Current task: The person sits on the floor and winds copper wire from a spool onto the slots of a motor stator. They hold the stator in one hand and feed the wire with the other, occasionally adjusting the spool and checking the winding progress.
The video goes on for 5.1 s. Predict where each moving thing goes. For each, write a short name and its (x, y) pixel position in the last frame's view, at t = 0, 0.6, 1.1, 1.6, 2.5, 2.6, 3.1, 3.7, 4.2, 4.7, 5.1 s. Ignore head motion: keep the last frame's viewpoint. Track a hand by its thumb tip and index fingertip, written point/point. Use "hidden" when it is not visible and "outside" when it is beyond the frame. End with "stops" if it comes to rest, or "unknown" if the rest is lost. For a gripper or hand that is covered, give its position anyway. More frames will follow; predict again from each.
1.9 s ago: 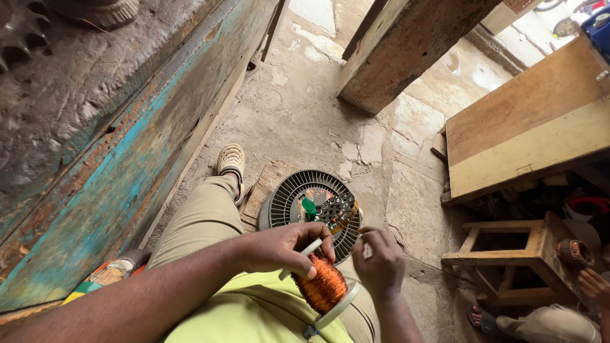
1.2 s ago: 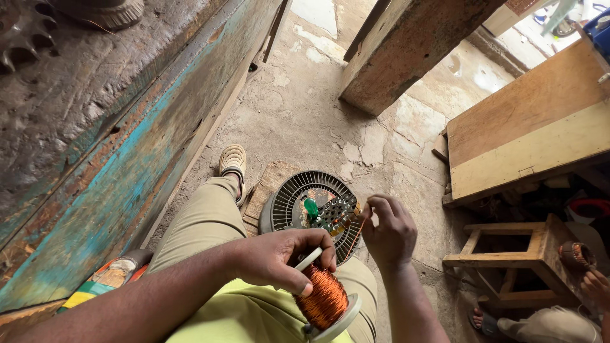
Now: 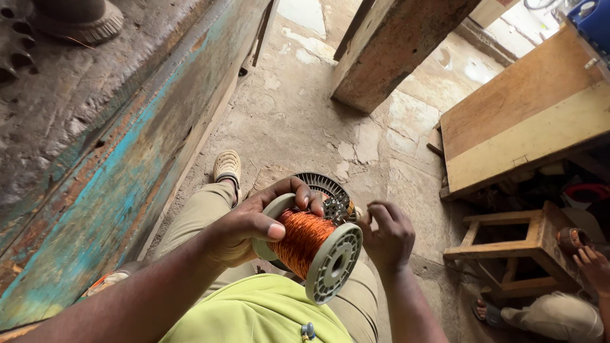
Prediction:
grey spool of copper wire: (307, 245) (296, 238) (321, 179) (310, 209) (310, 275) (307, 275) (301, 282) (302, 288) (302, 288) (303, 287) (282, 248)
left hand: (276, 232)/(301, 203) (262, 222)/(292, 193) (301, 176)/(306, 152) (311, 228)/(317, 197) (303, 265)/(316, 249) (299, 263)/(316, 248) (289, 270)/(310, 251) (293, 278)/(311, 263) (293, 280)/(312, 263) (293, 277)/(311, 259) (258, 228)/(286, 210)
right hand: (365, 214)/(369, 212) (369, 210)/(369, 211) (350, 247)/(347, 247) (352, 228)/(352, 221) (353, 234)/(358, 227) (342, 244)/(346, 236) (340, 206)/(340, 201) (353, 207)/(353, 202) (352, 219)/(355, 213) (360, 235)/(361, 232) (338, 243)/(339, 237)

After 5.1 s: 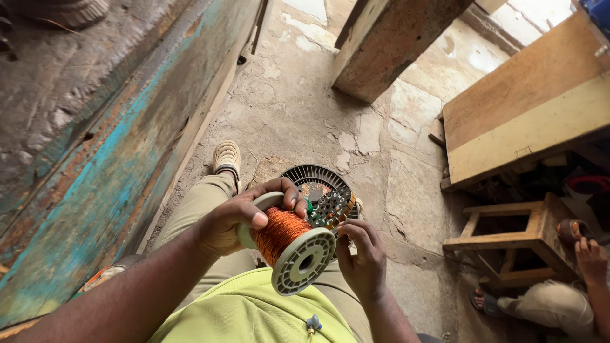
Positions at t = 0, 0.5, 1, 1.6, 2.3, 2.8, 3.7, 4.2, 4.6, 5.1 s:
grey spool of copper wire: (285, 240) (292, 244) (293, 235) (310, 218) (319, 264) (313, 271) (307, 299) (309, 255) (310, 289) (311, 293)
left hand: (260, 219)/(288, 201) (270, 230)/(295, 210) (266, 212)/(296, 194) (312, 233)/(311, 198) (319, 252)/(324, 240) (308, 262)/(317, 247) (295, 288)/(317, 269) (292, 242)/(307, 224) (299, 278)/(318, 260) (301, 280)/(321, 261)
right hand: (340, 233)/(342, 228) (360, 204)/(363, 200) (345, 244)/(349, 238) (339, 224)/(336, 216) (349, 234)/(351, 224) (335, 214)/(337, 205) (331, 223)/(333, 218) (357, 213)/(360, 210) (360, 199)/(363, 195) (368, 229)/(368, 224)

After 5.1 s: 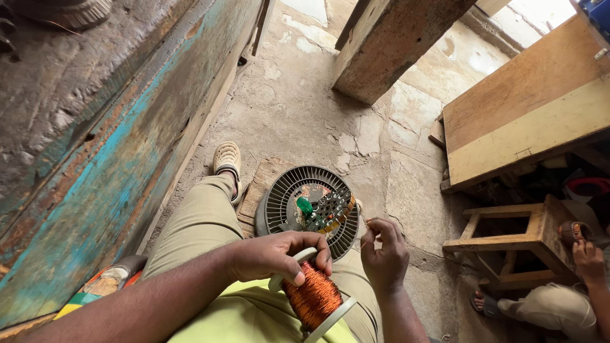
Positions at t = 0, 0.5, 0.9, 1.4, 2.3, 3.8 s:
grey spool of copper wire: (312, 295) (321, 191) (317, 231) (293, 264) (303, 267) (306, 273)
left hand: (302, 282)/(321, 264) (316, 196)/(304, 172) (326, 241)/(320, 202) (302, 252)/(298, 241) (305, 258)/(305, 243) (287, 272)/(310, 244)
right hand: (369, 231)/(369, 226) (329, 251)/(324, 237) (335, 245)/(333, 232) (313, 252)/(308, 240) (326, 257)/(327, 245) (306, 256)/(312, 231)

